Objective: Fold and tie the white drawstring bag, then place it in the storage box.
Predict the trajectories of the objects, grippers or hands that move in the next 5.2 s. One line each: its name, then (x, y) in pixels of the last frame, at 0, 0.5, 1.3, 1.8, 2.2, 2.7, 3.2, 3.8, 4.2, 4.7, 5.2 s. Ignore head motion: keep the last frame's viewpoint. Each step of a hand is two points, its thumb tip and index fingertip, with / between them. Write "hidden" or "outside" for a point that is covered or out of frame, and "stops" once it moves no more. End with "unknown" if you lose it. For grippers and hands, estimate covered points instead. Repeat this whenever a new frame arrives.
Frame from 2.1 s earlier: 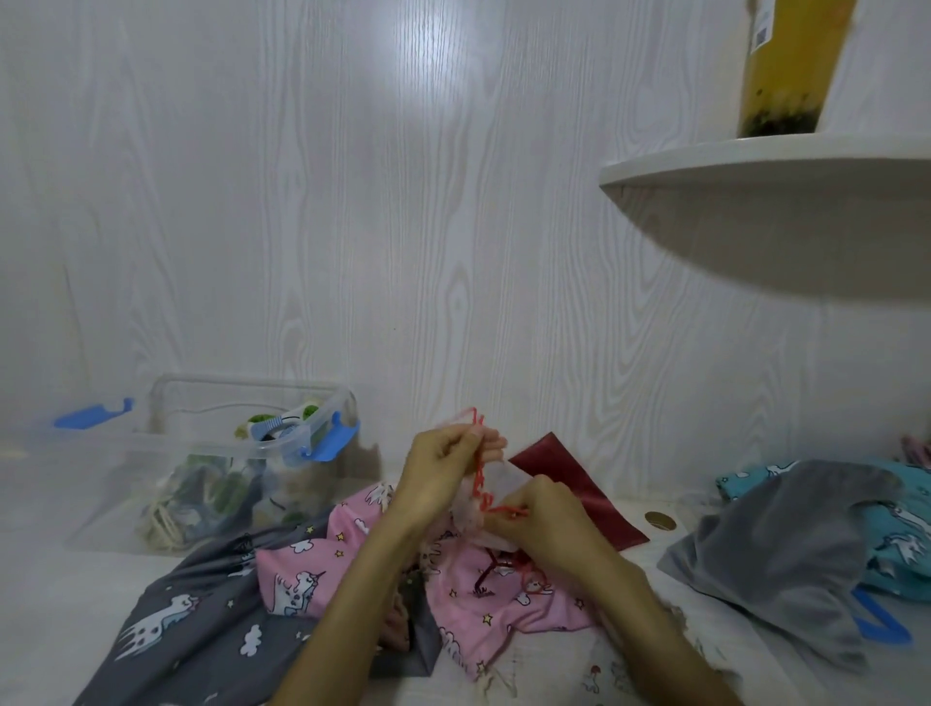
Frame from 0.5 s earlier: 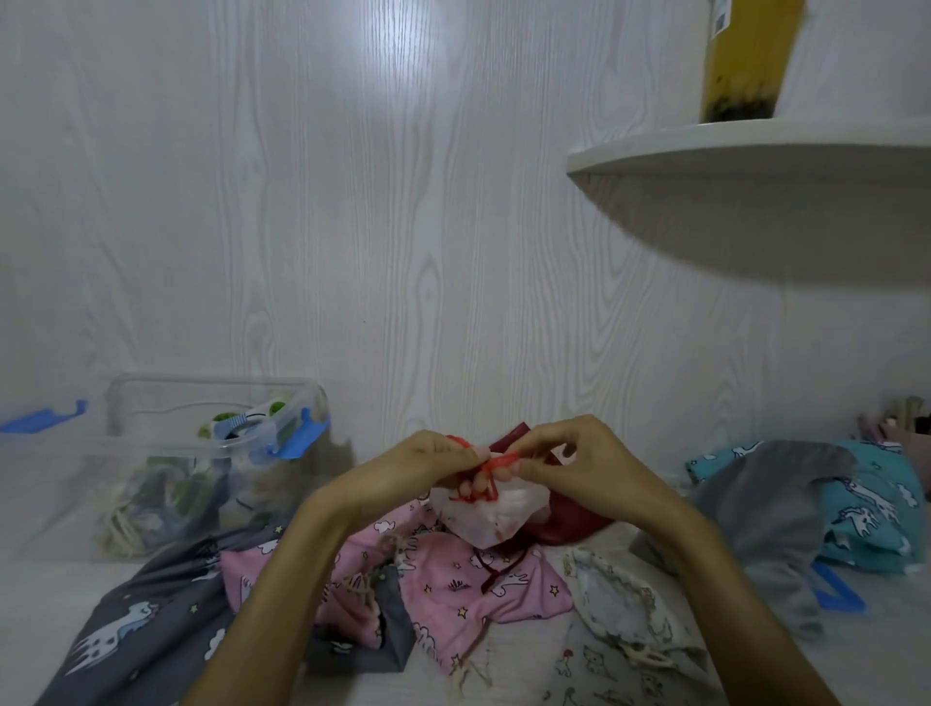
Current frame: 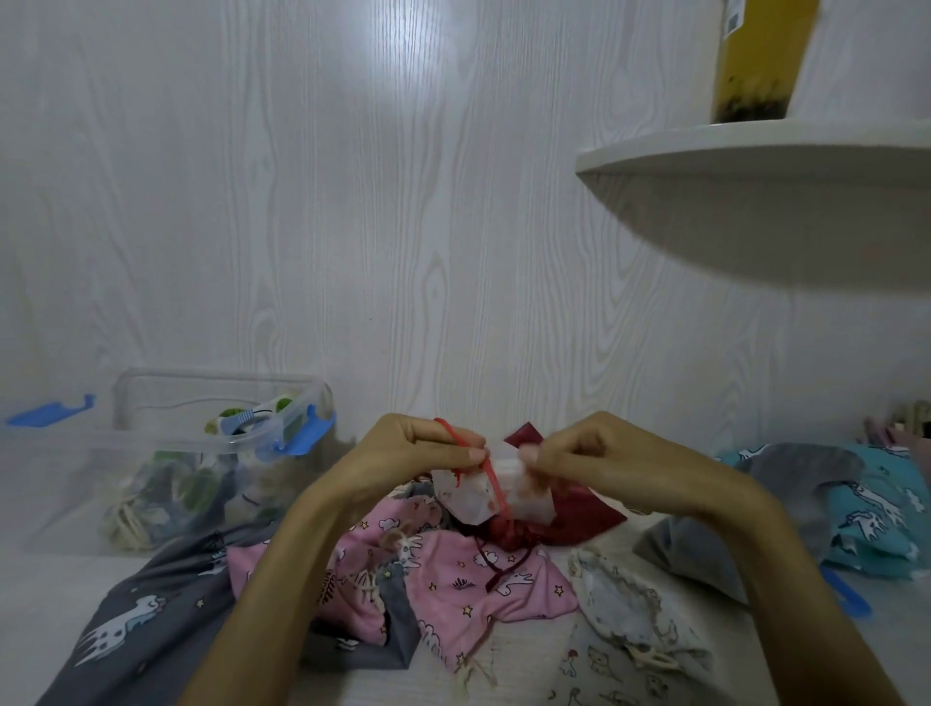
translucent white bag with red drawstring: (492, 491) (496, 490) (504, 484) (506, 481) (506, 464) (501, 490) (497, 499) (529, 505) (523, 497) (523, 486) (526, 496)
left hand: (478, 460)/(487, 446) (476, 449)/(474, 427) (483, 445)/(490, 431) (484, 433)/(487, 422) (470, 396)/(470, 395) (440, 384)/(467, 396) (469, 416)/(490, 430) (524, 457)/(551, 498) (502, 435)/(526, 464) (485, 438)/(495, 438) (496, 474)/(493, 469)
right hand: (516, 452)/(528, 497) (485, 463)/(485, 459) (525, 431)/(519, 428) (527, 416)/(554, 462) (582, 364)/(583, 396) (512, 423)/(525, 456) (506, 424)/(525, 460) (514, 418)/(500, 394) (521, 469)/(530, 485) (541, 399)/(559, 446) (510, 440)/(491, 438)

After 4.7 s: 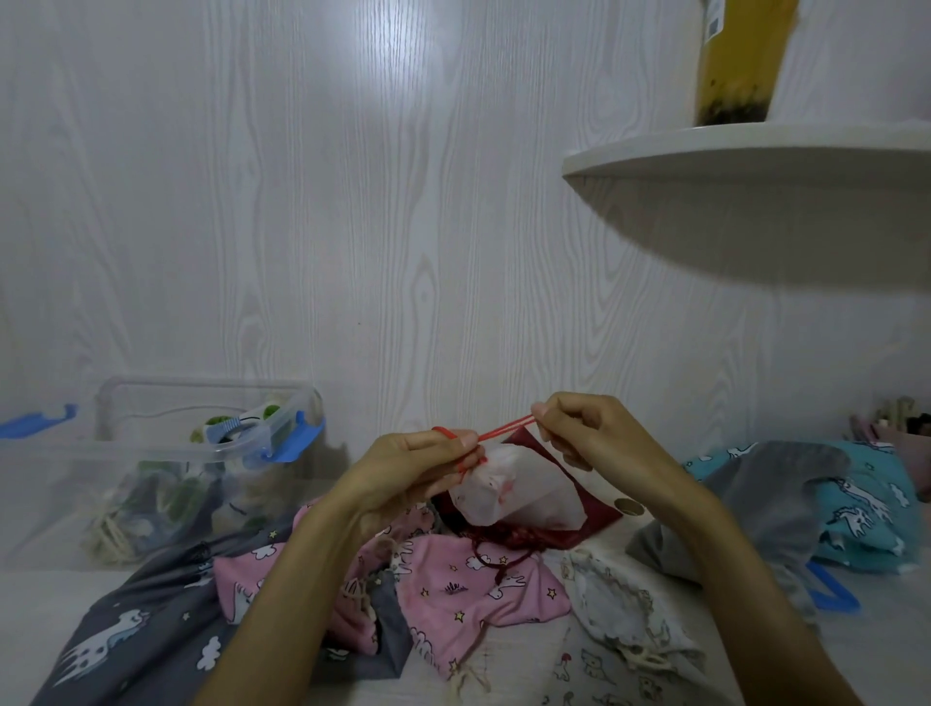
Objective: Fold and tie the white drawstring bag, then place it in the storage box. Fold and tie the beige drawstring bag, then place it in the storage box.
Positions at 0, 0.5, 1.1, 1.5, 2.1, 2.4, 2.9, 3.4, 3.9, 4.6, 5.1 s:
translucent white bag with red drawstring: (514, 489) (517, 499) (519, 507) (513, 504) (513, 507) (514, 487) (515, 506) (518, 494) (333, 352) (197, 435) (188, 450)
left hand: (475, 442)/(485, 441) (487, 477)/(483, 473) (482, 460)/(469, 440) (501, 445)/(479, 437) (491, 459)/(494, 441) (461, 427)/(461, 419) (446, 459)/(457, 478) (489, 519)/(480, 481) (292, 309)/(289, 301) (187, 418)/(191, 420) (162, 414)/(145, 417)
right hand: (530, 401)/(549, 448) (499, 443)/(480, 442) (491, 463)/(486, 470) (494, 457)/(482, 462) (490, 469)/(484, 466) (535, 432)/(532, 441) (524, 498)/(512, 485) (545, 487)/(543, 484) (404, 336)/(382, 329) (243, 413)/(238, 416) (265, 418)/(247, 421)

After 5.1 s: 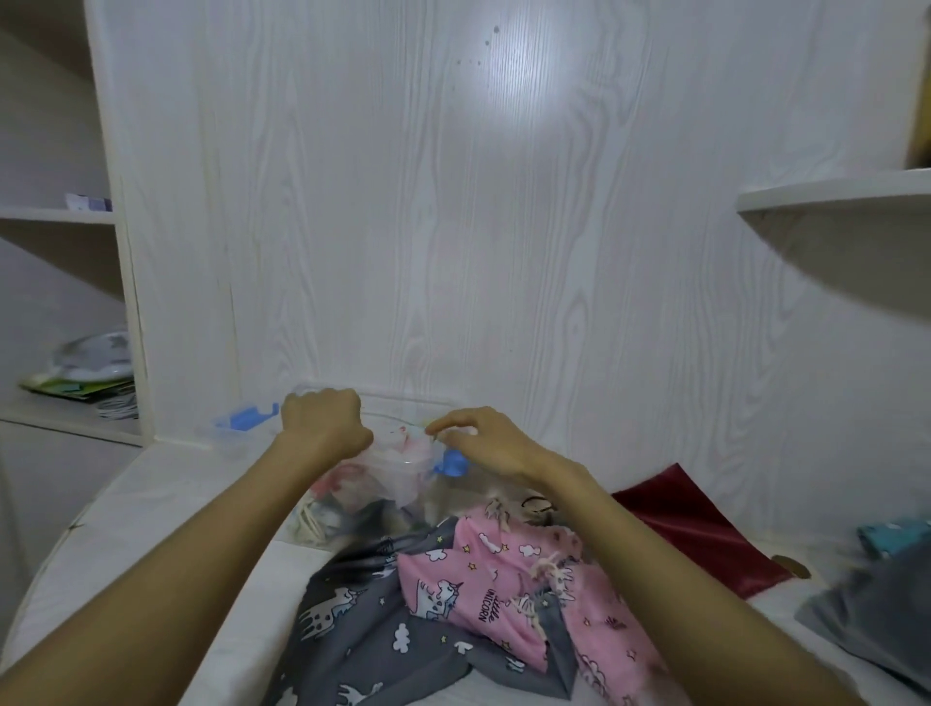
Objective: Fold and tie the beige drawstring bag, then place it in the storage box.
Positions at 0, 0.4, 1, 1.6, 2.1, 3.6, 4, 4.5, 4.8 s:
beige cat-print drawstring bag: outside outside outside (720, 512) (694, 595) (683, 560) (665, 533) (655, 538) (652, 538)
left hand: (359, 423)/(345, 424) (583, 505)/(584, 507) (736, 577)/(725, 548) (660, 454)/(654, 459) (647, 630)/(649, 621) (629, 548)/(625, 539) (619, 488)/(614, 497) (586, 510)/(581, 545) (610, 473)/(612, 492)
right hand: (443, 436)/(425, 437) (723, 584)/(692, 581) (780, 624)/(745, 616) (720, 473)/(730, 500) (716, 614)/(692, 614) (677, 543)/(683, 567) (668, 485)/(680, 517) (646, 489)/(661, 518) (639, 490)/(651, 520)

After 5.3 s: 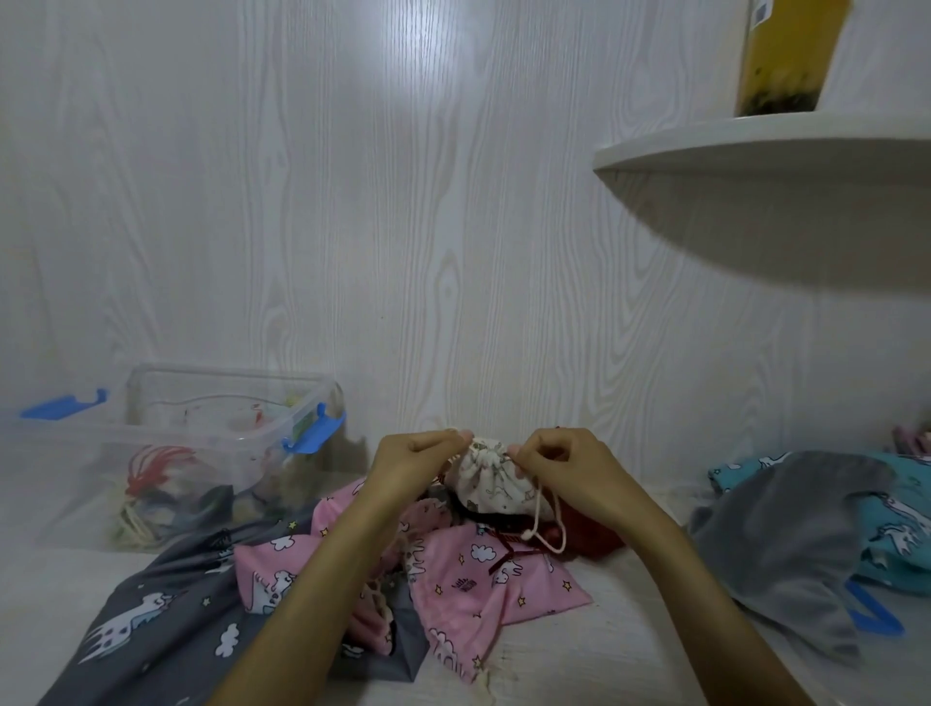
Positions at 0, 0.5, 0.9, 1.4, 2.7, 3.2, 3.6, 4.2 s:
beige cat-print drawstring bag: (492, 480) (483, 468) (487, 503) (552, 538) (506, 485) (494, 493) (498, 493) (503, 490)
left hand: (471, 432)/(468, 430) (456, 397)/(479, 401) (485, 437)/(504, 448) (571, 522)/(585, 537) (510, 447)/(516, 449) (491, 448)/(493, 436) (499, 434)/(498, 419) (505, 430)/(512, 423)
right hand: (506, 441)/(516, 475) (496, 438)/(510, 475) (503, 479)/(510, 519) (527, 418)/(563, 471) (529, 441)/(507, 438) (502, 453)/(505, 456) (499, 444)/(501, 453) (529, 418)/(531, 440)

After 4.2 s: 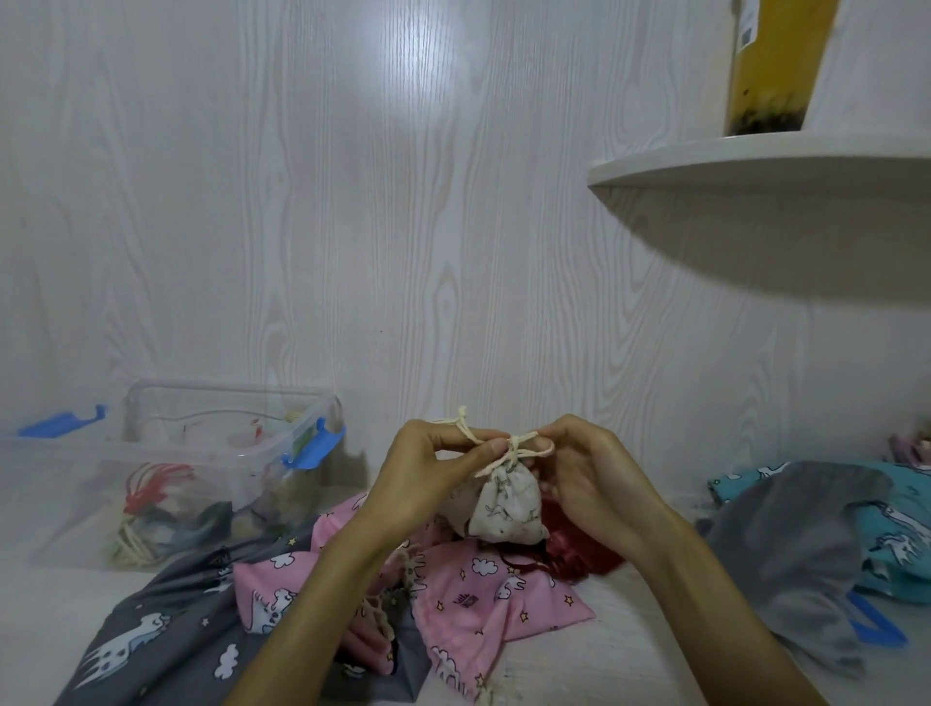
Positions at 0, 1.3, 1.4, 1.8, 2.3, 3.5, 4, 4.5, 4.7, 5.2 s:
beige cat-print drawstring bag: (503, 504) (489, 503) (485, 496) (475, 508) (495, 569) (499, 524) (497, 523) (498, 530) (499, 525) (498, 512)
left hand: (505, 443)/(512, 436) (472, 426)/(477, 428) (455, 418)/(474, 423) (438, 435)/(454, 439) (538, 511)/(530, 546) (504, 477)/(510, 467) (505, 474)/(506, 455) (503, 478)/(503, 460) (512, 467)/(509, 464) (507, 451)/(504, 453)
right hand: (528, 432)/(531, 453) (510, 445)/(531, 478) (510, 452)/(531, 485) (498, 484)/(530, 510) (530, 432)/(548, 472) (531, 460)/(523, 472) (507, 472)/(498, 470) (505, 480)/(503, 489) (511, 474)/(506, 482) (509, 458)/(498, 461)

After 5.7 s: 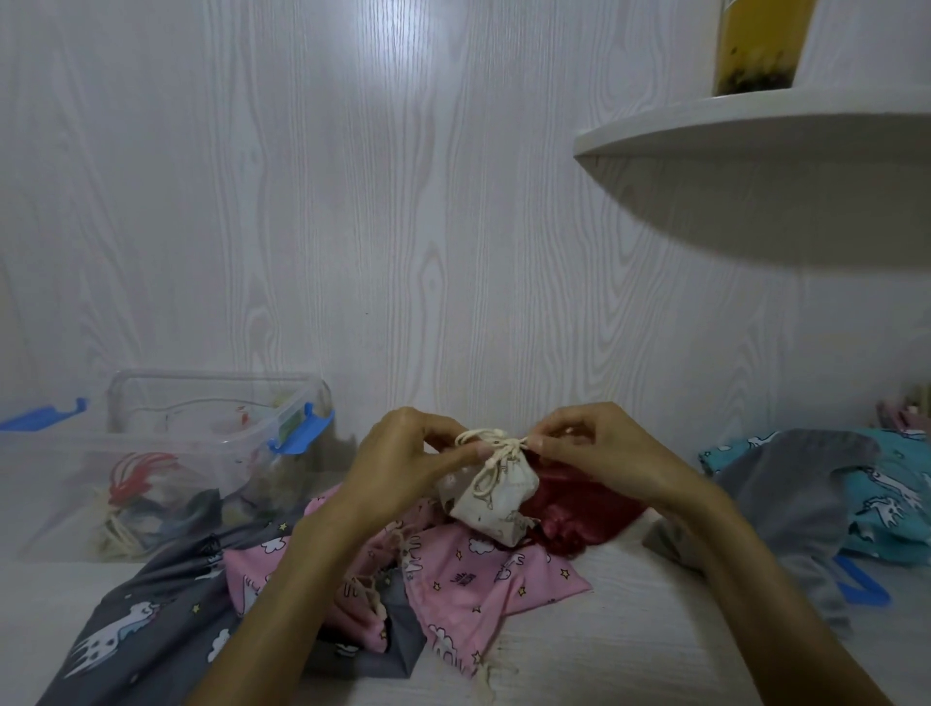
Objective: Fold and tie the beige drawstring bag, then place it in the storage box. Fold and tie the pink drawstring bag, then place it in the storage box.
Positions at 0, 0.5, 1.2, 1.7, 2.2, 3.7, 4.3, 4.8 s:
beige cat-print drawstring bag: (493, 492) (505, 492) (511, 505) (399, 425) (234, 389) (224, 419) stops
small pink unicorn drawstring bag: (480, 585) (480, 585) (480, 585) (480, 585) (480, 585) (454, 573) (487, 466) (495, 387)
left hand: (496, 446)/(492, 453) (476, 421)/(489, 428) (475, 399)/(484, 387) (394, 356)/(404, 353) (203, 386)/(226, 369) (413, 547)/(403, 546) (421, 394)/(423, 388) (441, 325)/(443, 325)
right hand: (525, 437)/(520, 443) (509, 402)/(496, 418) (517, 399)/(507, 419) (426, 455)/(422, 420) (281, 382)/(262, 402) (438, 580)/(426, 577) (526, 391)/(517, 383) (541, 323)/(534, 313)

